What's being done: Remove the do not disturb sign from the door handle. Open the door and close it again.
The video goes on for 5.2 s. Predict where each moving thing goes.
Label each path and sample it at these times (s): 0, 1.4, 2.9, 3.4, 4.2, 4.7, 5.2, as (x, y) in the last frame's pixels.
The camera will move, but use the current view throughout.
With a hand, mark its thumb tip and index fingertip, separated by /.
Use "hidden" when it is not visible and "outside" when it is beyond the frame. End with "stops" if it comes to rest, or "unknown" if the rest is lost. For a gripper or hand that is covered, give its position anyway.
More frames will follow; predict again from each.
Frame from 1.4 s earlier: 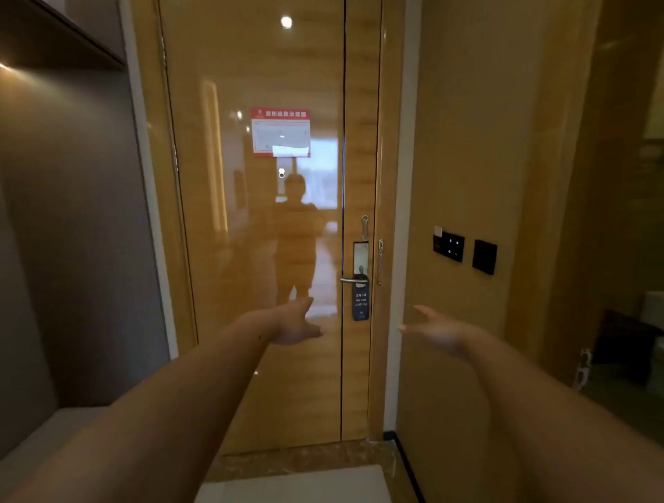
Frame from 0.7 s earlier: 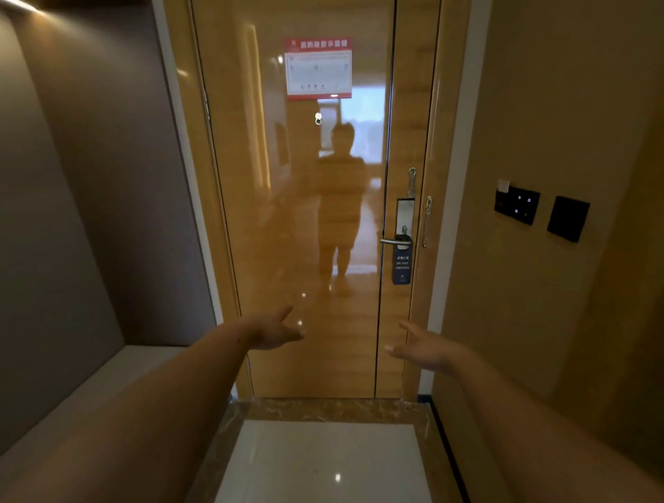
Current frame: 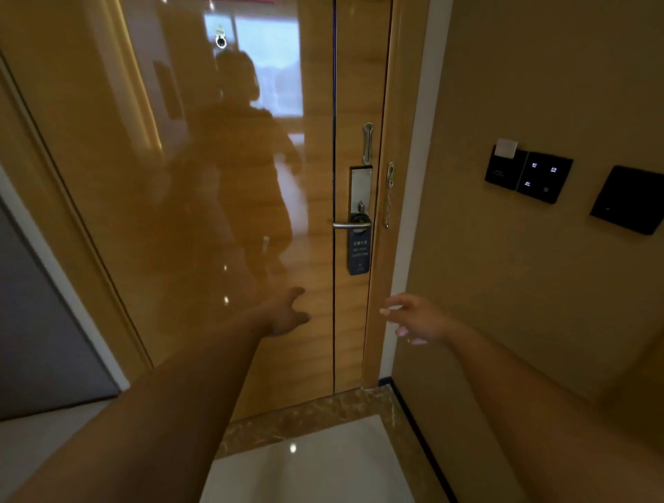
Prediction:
dark blue do not disturb sign: (359, 247) (361, 243) (394, 250) (408, 252) (390, 261) (401, 285) (429, 382)
glossy wooden door with lever handle: (233, 166) (233, 166) (283, 197) (276, 209) (262, 197) (248, 198) (210, 232)
left hand: (309, 313)/(301, 286) (351, 245)/(348, 223) (364, 221)/(357, 236) (366, 217)/(364, 239) (377, 246)/(374, 269) (377, 285)/(362, 293) (354, 388)/(342, 367)
right hand: (382, 308)/(383, 304) (360, 247)/(366, 240) (393, 243)/(395, 242) (407, 244)/(406, 244) (392, 250)/(387, 252) (406, 277)/(404, 276) (434, 365)/(419, 363)

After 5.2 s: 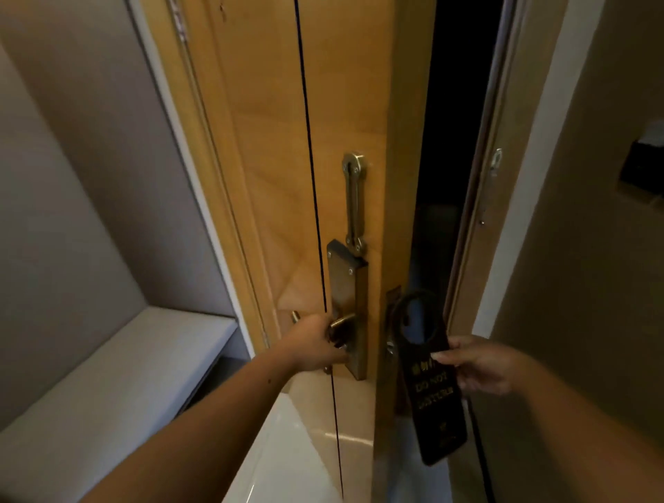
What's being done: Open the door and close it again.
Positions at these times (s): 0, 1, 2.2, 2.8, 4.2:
dark blue do not disturb sign: (430, 380) (262, 382) (133, 480) (177, 457) hidden
glossy wooden door with lever handle: (296, 202) (155, 243) (112, 261) (138, 245) (332, 181)
left hand: (349, 355)/(345, 334) (27, 431)/(53, 422) outside (26, 432)/(41, 434) (387, 342)/(387, 313)
right hand: (435, 363)/(422, 357) (232, 341)/(241, 361) (121, 446)/(128, 450) (197, 385)/(192, 363) (458, 275)/(446, 268)

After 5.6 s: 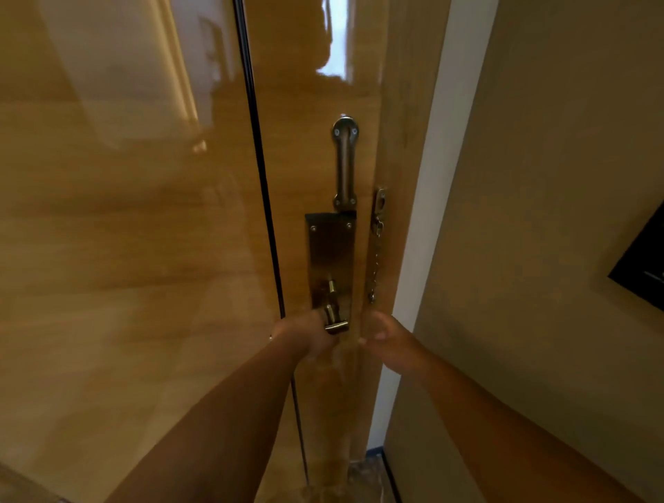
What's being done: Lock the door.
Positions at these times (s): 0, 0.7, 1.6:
glossy wooden door with lever handle: (182, 223) (195, 215) (195, 204)
left hand: (336, 338)/(322, 330) (332, 314)/(327, 317) (319, 310)/(322, 308)
right hand: (355, 339)/(365, 313) (347, 306)/(349, 300) (371, 329)/(373, 330)

